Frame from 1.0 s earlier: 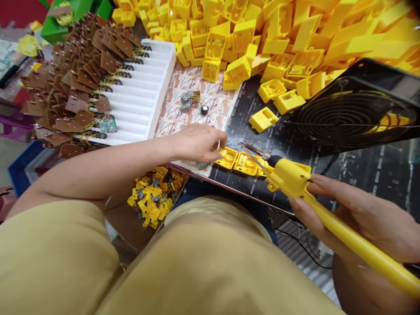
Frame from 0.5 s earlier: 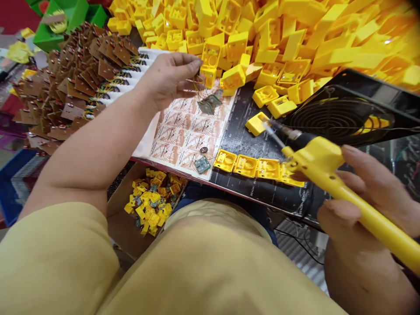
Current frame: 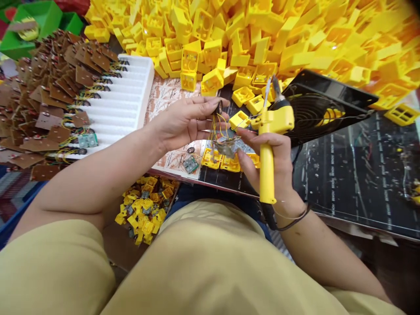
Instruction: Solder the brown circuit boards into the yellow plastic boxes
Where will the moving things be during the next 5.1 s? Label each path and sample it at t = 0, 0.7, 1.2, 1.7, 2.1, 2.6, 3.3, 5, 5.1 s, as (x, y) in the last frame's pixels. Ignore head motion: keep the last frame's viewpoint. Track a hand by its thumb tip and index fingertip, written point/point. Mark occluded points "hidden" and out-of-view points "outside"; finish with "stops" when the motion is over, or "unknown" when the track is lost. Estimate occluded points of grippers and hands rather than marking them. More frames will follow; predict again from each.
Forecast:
yellow soldering gun: (272, 125) (256, 125) (307, 154) (288, 175) (276, 189) (289, 185) (272, 185) hidden (294, 180)
small green circuit board with wires: (228, 145) (218, 151) hidden hidden hidden hidden hidden hidden hidden
small circuit board with wires: (226, 149) (163, 120) stops
small circuit board with wires: (234, 144) (162, 104) stops
left hand: (217, 105)/(227, 110) (234, 140)/(230, 141) (221, 145)/(222, 147) (218, 159)/(217, 161) (220, 159)/(214, 161) (221, 158)/(217, 163) (220, 159)/(215, 160) (224, 152)/(216, 156) (223, 150)/(219, 153)
right hand: (234, 156)/(248, 142) (224, 152)/(237, 145) (264, 176)/(272, 175) unknown

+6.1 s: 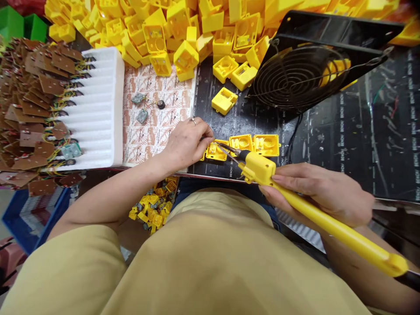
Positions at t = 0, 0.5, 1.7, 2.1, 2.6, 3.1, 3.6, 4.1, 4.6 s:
yellow soldering gun: (261, 170) (253, 171) (328, 136) (268, 123) (247, 123) (248, 124) (268, 130) (274, 149) (279, 167)
yellow plastic box: hidden hidden hidden (222, 152) (175, 152) (175, 152) (175, 152) hidden hidden
yellow plastic box: (217, 151) (217, 151) (217, 151) (217, 151) (217, 151) (217, 151) (217, 151) (199, 153) (198, 153)
yellow plastic box: (266, 145) (266, 145) (266, 145) (249, 149) (229, 154) (231, 153) (230, 153) (237, 153) (237, 153)
small circuit board with wires: (142, 116) (142, 116) (142, 116) (142, 116) (142, 116) (152, 112) hidden hidden hidden
left hand: (207, 137)/(208, 139) (208, 138)/(208, 138) (205, 135)/(207, 129) (225, 164)/(228, 140) (147, 106)/(155, 99) (150, 101)/(161, 100) (192, 130)/(197, 129) (202, 146)/(202, 149) (202, 146)/(202, 150)
right hand: (264, 186)/(271, 186) (254, 186)/(266, 190) (278, 179)/(290, 153) (244, 165)/(247, 148) (217, 159)/(218, 144) (224, 158)/(222, 142) (233, 154)/(235, 159) unknown

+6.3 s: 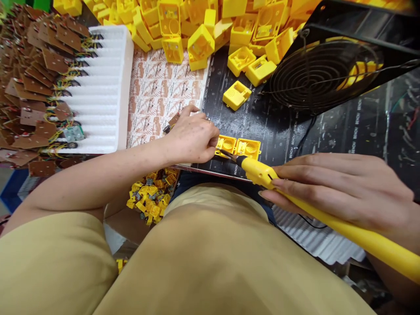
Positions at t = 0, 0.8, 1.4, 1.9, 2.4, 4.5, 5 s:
yellow soldering gun: (261, 173) (288, 163) (282, 166) (267, 163) (281, 162) (269, 175) (294, 157)
left hand: (210, 144)/(207, 149) (210, 140)/(207, 148) (215, 130)/(206, 142) (214, 124)/(205, 139) (205, 131)/(205, 141) (212, 144)/(209, 149) (213, 144)/(211, 150)
right hand: (265, 193)/(278, 195) (299, 184)/(296, 160) (287, 188)/(294, 169) (265, 175)/(283, 187) (298, 187)/(296, 186) (272, 196)/(283, 192) unknown

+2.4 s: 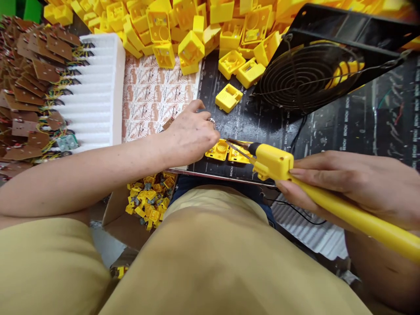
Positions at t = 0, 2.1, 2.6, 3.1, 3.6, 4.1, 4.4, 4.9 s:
yellow soldering gun: (274, 164) (263, 177) (286, 158) (311, 137) (266, 127) (264, 121) (274, 134) (285, 142)
yellow plastic box: (218, 150) (218, 150) (218, 150) (218, 150) (218, 150) (218, 150) (218, 150) (200, 147)
yellow plastic box: (240, 152) (240, 152) (240, 152) (240, 152) (238, 153) (219, 151) stops
small circuit board with wires: (169, 123) (169, 123) (169, 123) (169, 123) (169, 123) (177, 139) (182, 147) hidden
left hand: (200, 135)/(200, 144) (207, 147)/(205, 152) (208, 147)/(206, 153) (208, 147)/(207, 149) (167, 125)/(167, 121) (164, 122)/(176, 113) (164, 149)/(174, 145) (201, 137)/(189, 134)
right hand: (290, 188)/(289, 187) (267, 197)/(276, 193) unknown

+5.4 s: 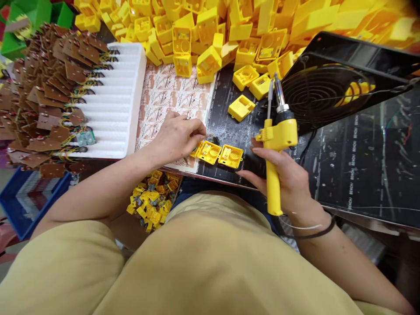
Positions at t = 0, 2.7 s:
yellow plastic box: (196, 151) (171, 141)
left hand: (202, 136)/(203, 135) (222, 152)/(216, 154)

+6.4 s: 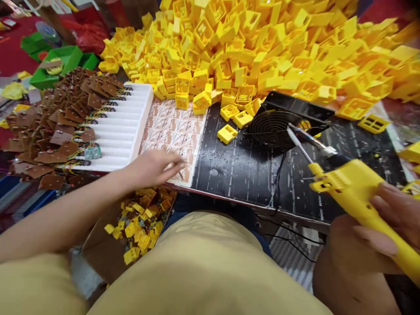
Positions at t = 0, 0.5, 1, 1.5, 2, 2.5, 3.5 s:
yellow soldering gun: hidden hidden hidden (238, 153) (252, 149) (252, 159) (242, 127)
yellow plastic box: (227, 134) (227, 134) (227, 134) (217, 174) (228, 170) (227, 175) (225, 181)
yellow plastic box: (229, 112) (237, 122) (221, 152) (221, 152) (221, 152) (221, 152) (228, 154)
yellow plastic box: (242, 119) (249, 107) (198, 142) stops
yellow plastic box: hidden hidden (185, 161) (201, 151) (201, 167) (208, 173) (207, 176)
yellow plastic box: hidden hidden hidden hidden hidden (183, 153) (181, 174)
left hand: (181, 166)/(183, 168) (235, 120)/(244, 110) (185, 158)/(192, 147) (197, 158)/(204, 146) (204, 172)/(207, 156) (203, 179)/(211, 167) (177, 174)/(191, 168)

